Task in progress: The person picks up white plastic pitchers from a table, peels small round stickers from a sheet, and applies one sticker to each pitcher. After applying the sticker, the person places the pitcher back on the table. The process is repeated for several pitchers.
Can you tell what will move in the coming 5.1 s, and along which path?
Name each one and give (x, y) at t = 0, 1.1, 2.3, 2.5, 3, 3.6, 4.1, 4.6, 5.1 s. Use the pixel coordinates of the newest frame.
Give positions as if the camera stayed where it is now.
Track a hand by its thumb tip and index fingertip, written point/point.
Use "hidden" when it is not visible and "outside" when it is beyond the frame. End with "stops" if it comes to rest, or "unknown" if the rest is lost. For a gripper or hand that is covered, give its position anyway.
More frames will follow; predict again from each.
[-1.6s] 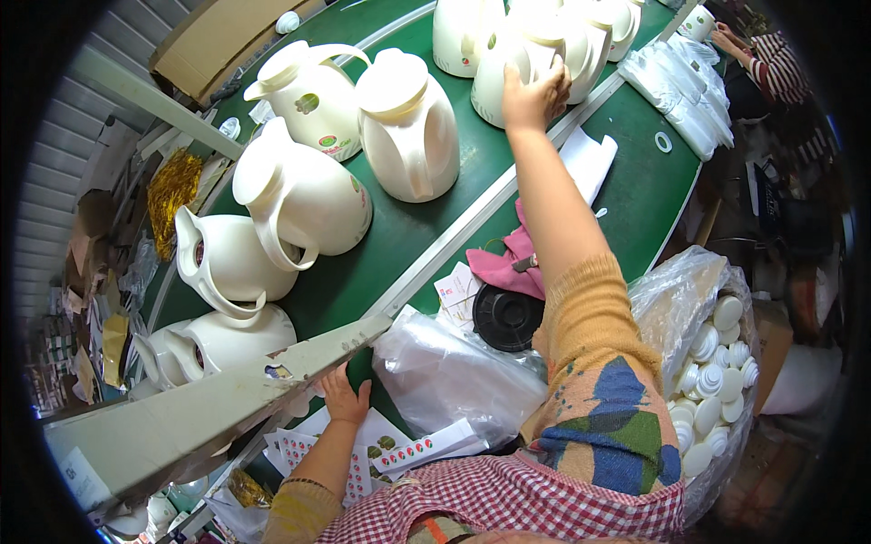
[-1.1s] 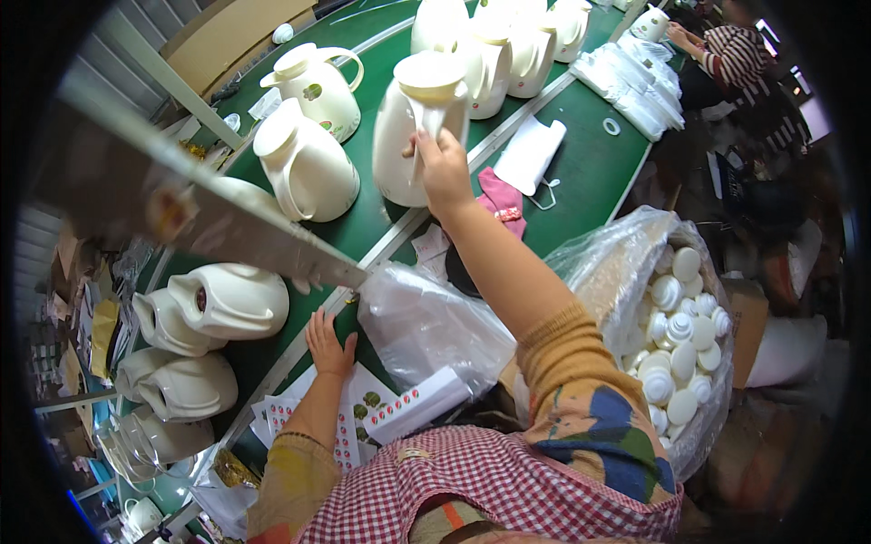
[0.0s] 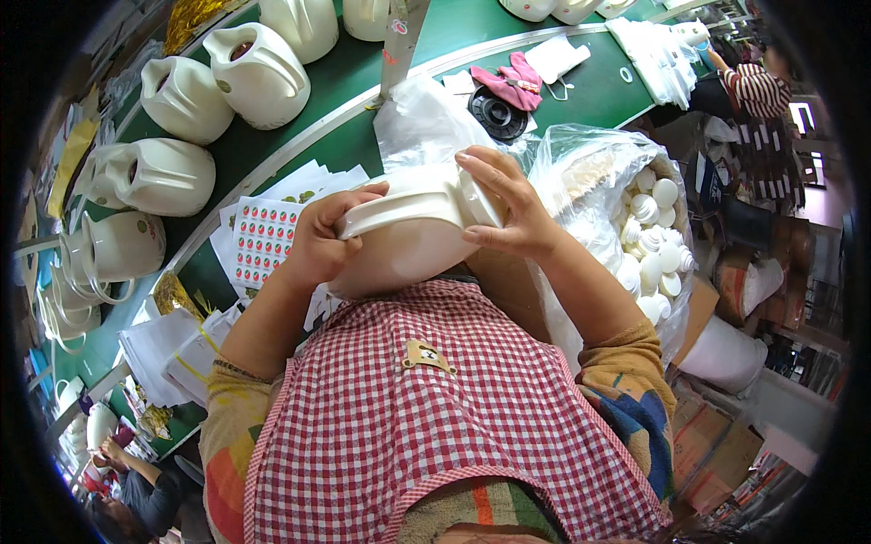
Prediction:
white lidded pitcher: (406, 231) (378, 223) (341, 268) (334, 242) (323, 201) stops
round red and green sticker: hidden hidden hidden hidden (411, 217) (411, 221) (362, 219) (351, 214) (348, 216)
left hand: (355, 243)/(377, 209) (360, 246)/(371, 216) (353, 323)/(362, 311) (319, 308)/(315, 281) (302, 244)/(294, 225) (301, 225)/(298, 211) (323, 176)/(314, 170) stops
right hand: (466, 237)/(461, 157) (458, 227)/(454, 157) (419, 256)/(423, 221) (414, 203)/(412, 183) (416, 226)/(408, 209) (410, 220)/(411, 215) (390, 224)/(374, 225) (378, 228)/(361, 222) (381, 235)/(364, 225)

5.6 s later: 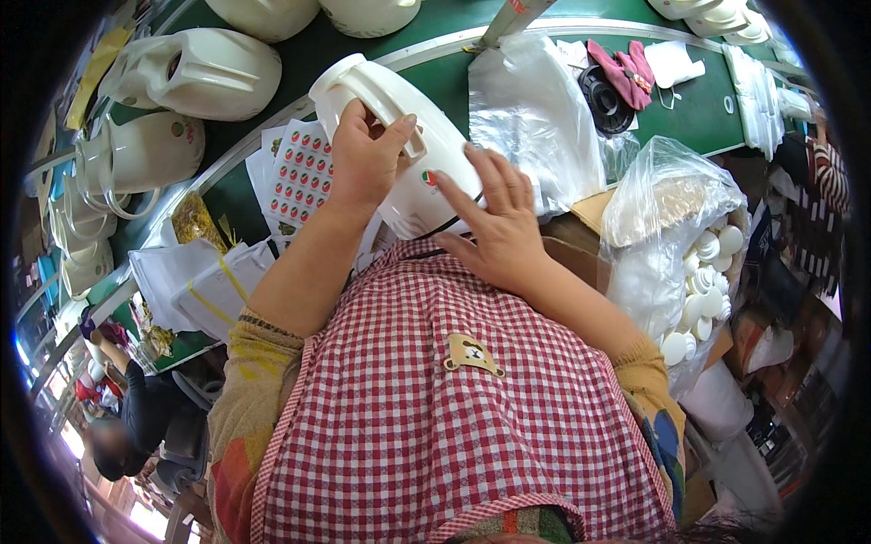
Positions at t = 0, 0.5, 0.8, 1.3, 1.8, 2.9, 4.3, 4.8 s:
white lidded pitcher: (396, 146) (506, 133) (656, 54) outside outside outside outside hidden
white lidded pitcher: hidden hidden outside outside outside (700, 114) (457, 208) (443, 212)
left hand: (411, 117)/(396, 106) (538, 237)/(545, 217) (482, 91)/(475, 82) (412, 114)/(406, 83) (403, 123)/(398, 90) (564, 169)/(579, 122) (412, 248)/(442, 235) (413, 263)/(428, 259)
right hand: (441, 240)/(445, 173) (566, 192)/(562, 167) (700, 99)/(699, 95) outside unknown

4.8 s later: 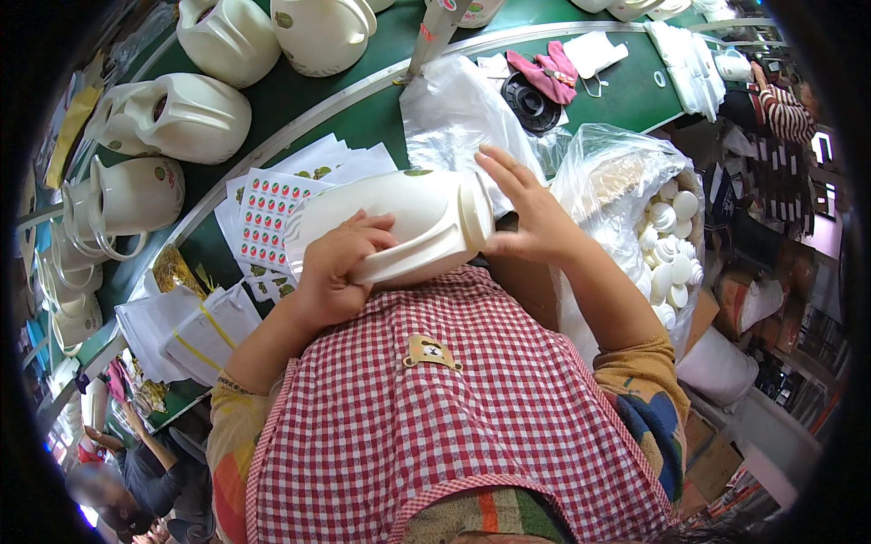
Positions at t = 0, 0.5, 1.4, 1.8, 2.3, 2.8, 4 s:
white lidded pitcher: (391, 227) (354, 256) (317, 159) (349, 199) (344, 191) stops
round red and green sticker: hidden hidden (423, 206) (424, 205) (430, 199) (377, 208) (368, 224)
left hand: (368, 272)/(378, 263) (352, 312)/(356, 310) (323, 181)/(311, 173) (356, 204)/(351, 193) (337, 173)/(335, 163) (350, 159)/(343, 154) (346, 157)/(338, 154)
right hand: (482, 235)/(484, 158) (437, 264)/(447, 206) (428, 212)/(422, 194) (427, 206)/(423, 201) (437, 195)/(440, 192) (419, 251)/(385, 222) (411, 278)/(380, 238)

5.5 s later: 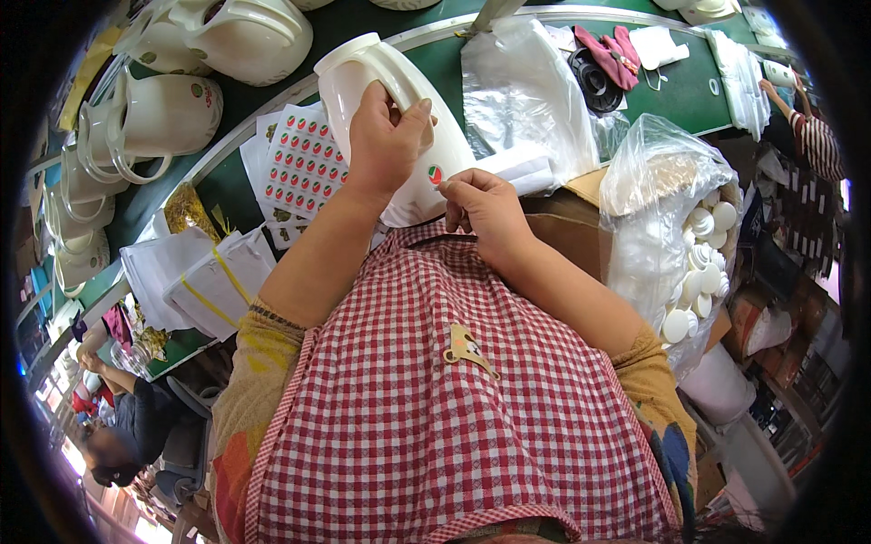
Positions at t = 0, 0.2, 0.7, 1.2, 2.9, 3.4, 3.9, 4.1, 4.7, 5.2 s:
white lidded pitcher: (395, 131) (397, 131) (398, 129) (415, 128) outside stops
white lidded pitcher: hidden hidden hidden outside outside outside (654, 70) (617, 99) (487, 176) (454, 167)
left hand: (426, 101)/(412, 98) (427, 102)/(413, 98) (429, 102)/(415, 99) (427, 115)/(415, 104) (415, 93)/(405, 64) (597, 11)/outside (665, 72)/(653, 46) (634, 119)/(622, 87) (481, 201)/(462, 181) (439, 212)/(420, 203)
right hand: (441, 183)/(447, 192) (440, 183)/(443, 191) (441, 184)/(445, 191) (468, 157)/(499, 126) outside (629, 35)/outside (683, 107)/(720, 58) (663, 138)/(698, 78) (555, 227)/(577, 128) (527, 197)/(529, 113)

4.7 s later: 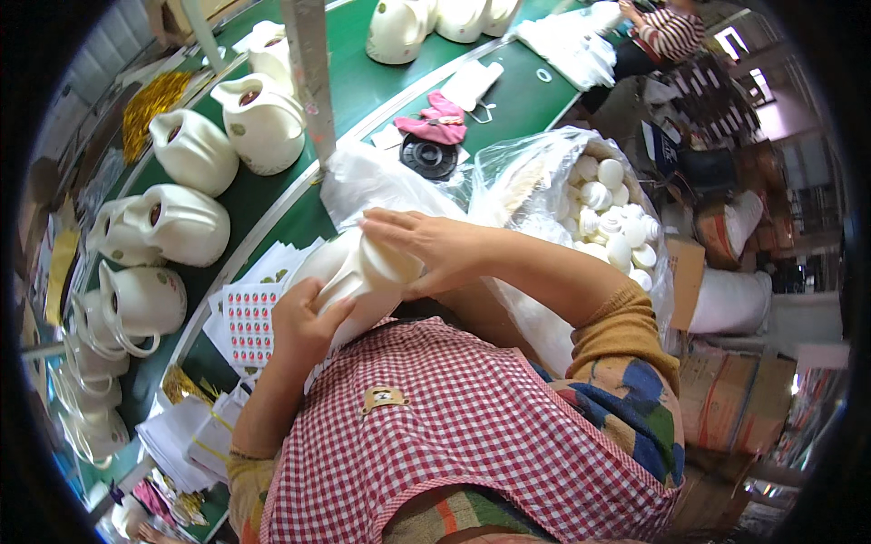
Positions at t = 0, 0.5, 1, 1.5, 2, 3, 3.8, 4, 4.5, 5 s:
white lidded pitcher: (351, 283) (333, 288) (328, 286) (325, 300) (264, 278) (277, 294) (287, 266) stops
round red and green sticker: hidden hidden hidden hidden hidden (367, 288) (311, 279) stops
left hand: (347, 302)/(332, 295) (328, 322)/(315, 322) (327, 328)/(313, 327) (323, 351)/(308, 347) (231, 321)/(234, 319) (235, 322)/(240, 317) (233, 239)/(233, 238) (233, 237)/(233, 238) (225, 238)/(237, 233) (233, 234)/(238, 232)
right hand: (396, 293)/(374, 220) (374, 283)/(348, 229) (368, 294)/(337, 231) (362, 331)/(323, 288) (363, 270)/(360, 262) (369, 289)/(366, 282) (336, 296)/(319, 291) (335, 298)/(320, 289) (338, 303)/(324, 291) (323, 305)/(321, 288)

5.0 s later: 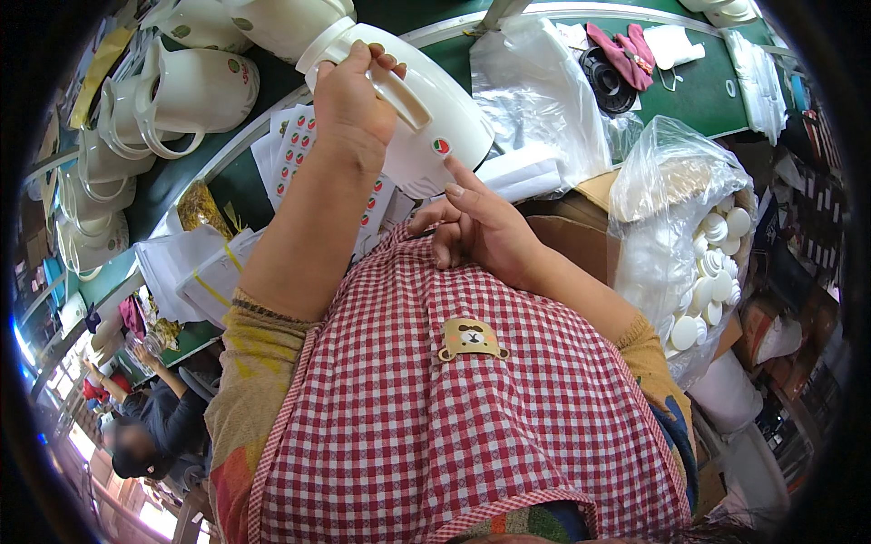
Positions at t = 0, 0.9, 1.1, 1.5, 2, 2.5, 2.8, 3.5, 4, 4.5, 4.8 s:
white lidded pitcher: (403, 109) (554, 93) (627, 55) outside outside outside outside outside outside outside hidden
white lidless pitcher: outside outside outside outside outside outside (725, 71) (748, 96) (508, 56) (249, 145) (228, 130)
white lidless pitcher: outside outside outside outside outside outside outside outside (276, 162) (210, 203) (179, 210)
left hand: (357, 44)/(365, 44) (584, 193)/(582, 174) (643, 160)/(640, 138) (419, 83)/(411, 55) (416, 102)/(407, 70) (419, 82)/(411, 57) outside outside (253, 238)/(252, 233) (200, 249)/(203, 248) (298, 38)/(296, 6)
right hand: (451, 188)/(443, 158) (610, 147)/(608, 150) (657, 117)/(658, 110) outside outside outside (734, 104)/(732, 98) (783, 207)/(784, 192) (618, 142)/(607, 100) (310, 177)/(312, 159) (432, 143)/(439, 123)

